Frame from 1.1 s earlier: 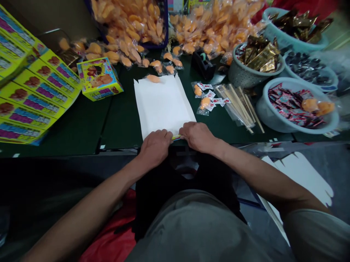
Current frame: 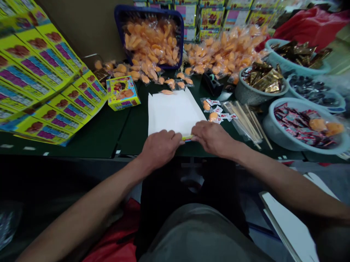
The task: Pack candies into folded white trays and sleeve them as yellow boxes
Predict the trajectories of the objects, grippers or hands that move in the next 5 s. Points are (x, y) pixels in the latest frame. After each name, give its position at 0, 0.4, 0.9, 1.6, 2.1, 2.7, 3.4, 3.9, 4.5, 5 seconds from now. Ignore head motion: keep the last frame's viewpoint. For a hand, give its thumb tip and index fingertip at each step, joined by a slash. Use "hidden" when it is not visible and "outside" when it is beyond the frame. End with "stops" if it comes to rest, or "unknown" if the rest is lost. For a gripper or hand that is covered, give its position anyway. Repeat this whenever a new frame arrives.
white cardboard tray with yellow edges: (175, 114) (177, 140) (181, 150) (167, 148) (175, 138) (181, 132) (180, 129) (181, 128) (181, 123) (182, 124)
left hand: (181, 152)/(175, 150) (184, 180)/(184, 178) (171, 159)/(178, 149) (142, 136)/(140, 137) (152, 146)/(149, 132) (158, 159)/(161, 158) (162, 155)/(169, 150) (168, 164)/(170, 148) (169, 149)/(169, 150) (171, 148)/(170, 153)
right hand: (194, 146)/(197, 148) (205, 172)/(204, 178) (222, 168)/(225, 173) (210, 108)/(207, 104) (200, 151)/(204, 140) (208, 145)/(203, 144) (204, 148)/(205, 149) (208, 151)/(199, 145) (205, 154)/(203, 152) (202, 145)/(207, 152)

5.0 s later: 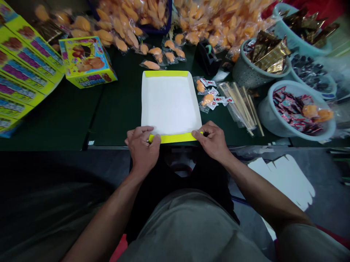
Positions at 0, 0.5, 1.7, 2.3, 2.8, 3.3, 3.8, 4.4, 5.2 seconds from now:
left hand: (158, 135)/(156, 141) (145, 145)/(145, 139) (158, 145)/(164, 140) (165, 145)/(171, 138) (172, 144)/(179, 146) (186, 142)/(189, 143) (193, 139)/(195, 141) (193, 145)/(185, 143) (173, 148)/(166, 146)
right hand: (193, 131)/(198, 138) (194, 132)/(196, 133) (192, 133)/(191, 134) (184, 141)/(183, 141) (204, 140)/(203, 125) (202, 142)/(200, 132) (204, 142)/(202, 136) (200, 143)/(199, 141) (198, 141)/(196, 139)

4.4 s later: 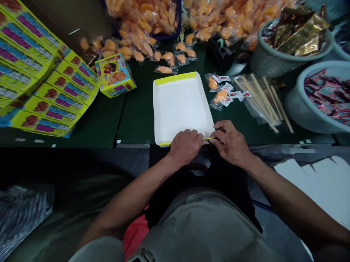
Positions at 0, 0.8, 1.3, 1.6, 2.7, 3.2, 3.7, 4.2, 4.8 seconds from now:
white cardboard tray with yellow edges: (182, 108) (176, 107) (176, 109) (176, 110) (180, 103) (178, 101) (178, 101) (178, 103) (181, 103)
left hand: (206, 142)/(198, 140) (186, 145)/(179, 143) (175, 150)/(166, 150) (167, 148)/(163, 149) (178, 138)/(177, 139) (177, 138)/(178, 139) (172, 138)/(176, 140) (173, 140)/(175, 141) (176, 138)/(165, 137)
right hand: (213, 140)/(212, 139) (210, 138)/(208, 136) (210, 138)/(207, 137) (209, 137)/(207, 136) (200, 139)/(201, 135) (192, 136)/(193, 138) (186, 139)/(190, 141) (197, 137)/(198, 139) (198, 137)/(198, 138)

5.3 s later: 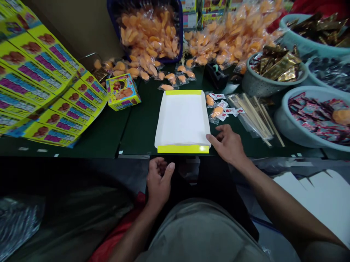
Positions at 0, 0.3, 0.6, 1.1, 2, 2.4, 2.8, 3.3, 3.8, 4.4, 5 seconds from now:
white cardboard tray with yellow edges: (183, 120) (183, 120) (183, 116) (182, 118) (162, 131) (165, 151) (180, 169) (182, 169) (182, 170) (176, 167) (175, 166)
left hand: (171, 165)/(163, 161) (175, 154)/(178, 148) (179, 147)/(179, 146) (171, 149)/(172, 152) (195, 158)/(198, 152) (196, 149)/(202, 146) (194, 146)/(198, 139) (194, 146)/(197, 138) (188, 130)/(197, 112) (197, 131)/(199, 116) (196, 131)/(199, 116)
right hand: (209, 135)/(217, 129) (208, 138)/(211, 130) (211, 137)/(210, 134) (197, 151)/(197, 150) (204, 143)/(210, 138) (208, 134)/(208, 132) (200, 126)/(203, 124) (198, 124)/(202, 121) (198, 123)/(200, 122) (210, 134)/(211, 132) (223, 145)/(223, 147)

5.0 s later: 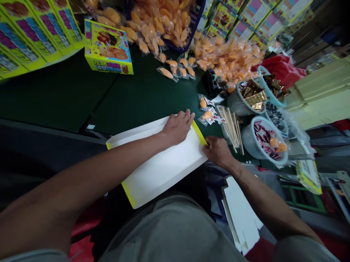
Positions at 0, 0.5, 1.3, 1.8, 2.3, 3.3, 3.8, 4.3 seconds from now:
left hand: (189, 127)/(195, 115) (191, 140)/(190, 142) (193, 138)/(205, 132) (193, 138)/(206, 135) (193, 138)/(206, 135) (192, 139)/(206, 134) (194, 133)/(205, 120) (128, 112)/(126, 100)
right hand: (207, 145)/(207, 147) (204, 143)/(205, 145) (207, 145)/(210, 151) (214, 148)/(208, 149) (211, 155)/(208, 151) (213, 151)/(208, 146) (208, 146)/(209, 149) (202, 136)/(207, 142)

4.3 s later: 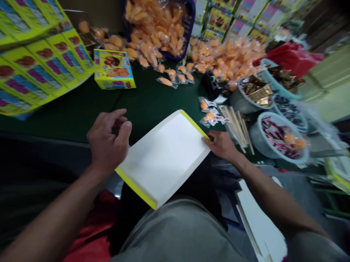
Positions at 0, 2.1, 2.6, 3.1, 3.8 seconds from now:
white cardboard tray with yellow edges: (165, 157) hidden hidden (69, 115) (84, 109)
yellow printed candy box: (114, 69) (136, 107) (163, 123) (178, 142) (171, 156)
right hand: (206, 137)/(212, 143) (141, 106)/(120, 82) (159, 115)/(169, 108) (182, 139)/(188, 137) (179, 164)/(183, 145)

